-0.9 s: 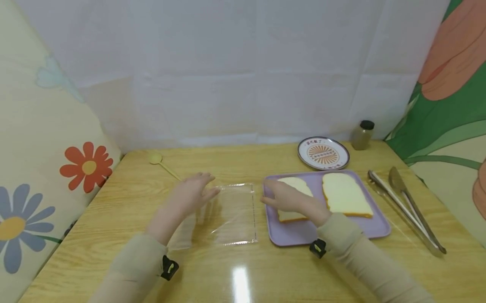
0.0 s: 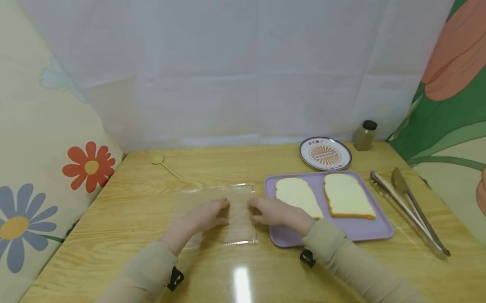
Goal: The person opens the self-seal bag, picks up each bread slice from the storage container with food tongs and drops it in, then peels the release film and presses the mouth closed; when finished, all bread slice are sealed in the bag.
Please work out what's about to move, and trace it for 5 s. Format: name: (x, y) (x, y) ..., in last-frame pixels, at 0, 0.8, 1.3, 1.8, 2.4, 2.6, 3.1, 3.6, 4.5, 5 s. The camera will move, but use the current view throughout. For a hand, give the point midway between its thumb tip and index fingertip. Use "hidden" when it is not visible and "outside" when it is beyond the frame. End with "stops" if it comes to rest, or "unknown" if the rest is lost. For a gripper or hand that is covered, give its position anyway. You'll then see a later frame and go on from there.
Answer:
left hand: (214, 210) (212, 211) (209, 217) (210, 214) (208, 208) (209, 209) (209, 207) (208, 202) stops
right hand: (235, 214) (236, 217) (236, 218) (236, 217) (237, 217) (237, 217) (237, 217) (237, 217) (226, 207) (214, 203)

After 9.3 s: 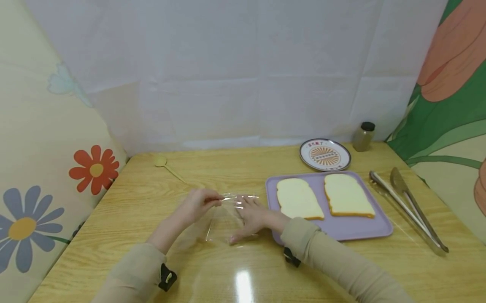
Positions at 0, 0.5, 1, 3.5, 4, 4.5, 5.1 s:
metal food tongs: (409, 210) (409, 210) (409, 210) hidden hidden (414, 209) (410, 233)
left hand: (208, 201) (210, 199) (208, 201) (194, 194) (198, 200) stops

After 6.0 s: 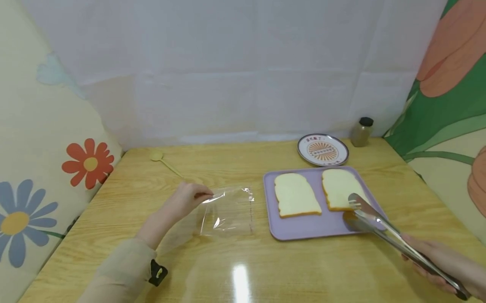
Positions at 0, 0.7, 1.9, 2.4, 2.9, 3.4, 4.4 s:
metal food tongs: (401, 242) (394, 237) (374, 216) (371, 213) (369, 212) (369, 207) (331, 211)
white bread slice: (345, 190) (348, 185) (350, 185) (350, 184) (349, 184) (344, 177) (294, 193)
right hand: (384, 249) (376, 246) (356, 221) (353, 217) (353, 217) (354, 212) (320, 216)

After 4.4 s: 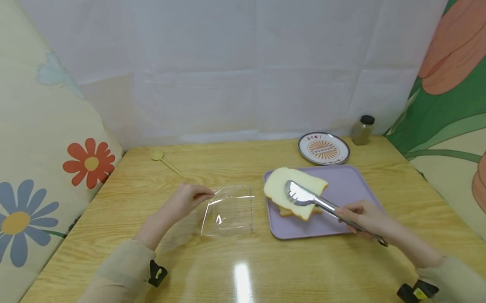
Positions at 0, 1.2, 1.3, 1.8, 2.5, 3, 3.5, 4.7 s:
metal food tongs: (331, 210) (300, 217) (299, 216) (290, 212) (283, 211) (281, 211) (277, 211) (268, 213)
white bread slice: (295, 192) (261, 212) (259, 212) (250, 209) (245, 210) (242, 210) (238, 210) (229, 213)
left hand: (198, 195) (200, 197) (200, 198) (201, 197) (203, 198) (206, 199) (207, 199) (208, 194)
right hand: (320, 215) (291, 220) (289, 219) (281, 214) (275, 213) (271, 212) (270, 213) (263, 216)

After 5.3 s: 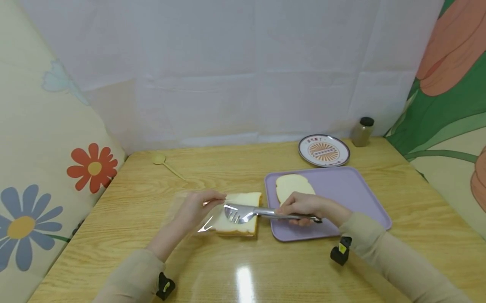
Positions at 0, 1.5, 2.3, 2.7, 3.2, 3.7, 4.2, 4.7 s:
metal food tongs: (271, 214) (263, 215) (265, 218) (266, 217) (261, 218) stops
white bread slice: (232, 214) (224, 212) (227, 216) (226, 215) (220, 215) stops
right hand: (264, 217) (255, 217) (259, 220) (261, 221) (252, 220) (252, 220) (248, 219) (252, 218)

